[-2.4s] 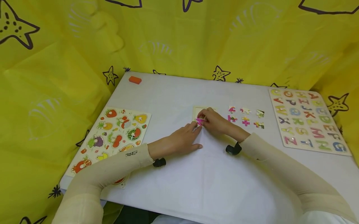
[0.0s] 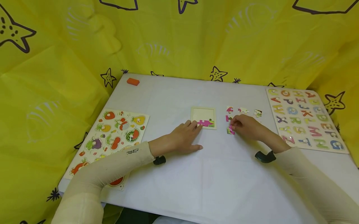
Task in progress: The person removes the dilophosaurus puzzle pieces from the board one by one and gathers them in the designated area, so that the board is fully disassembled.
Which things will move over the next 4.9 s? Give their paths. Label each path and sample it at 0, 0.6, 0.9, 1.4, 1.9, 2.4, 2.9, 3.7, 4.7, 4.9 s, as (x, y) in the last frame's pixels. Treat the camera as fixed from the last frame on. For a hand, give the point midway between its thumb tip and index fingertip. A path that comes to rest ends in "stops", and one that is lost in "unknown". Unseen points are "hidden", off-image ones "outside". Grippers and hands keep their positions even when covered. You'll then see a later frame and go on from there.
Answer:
magenta jigsaw piece: (204, 123) (204, 123) (204, 123) (203, 123) (203, 123) (205, 123) (209, 120) (245, 134) stops
right hand: (234, 127) (221, 121) (209, 121) (207, 123) (207, 123) (209, 121) (217, 119) (251, 133) (248, 130) (240, 125)

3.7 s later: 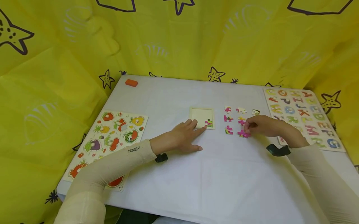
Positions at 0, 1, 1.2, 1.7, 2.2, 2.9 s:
right hand: (249, 132) (245, 129) (238, 125) (215, 120) (211, 123) (211, 123)

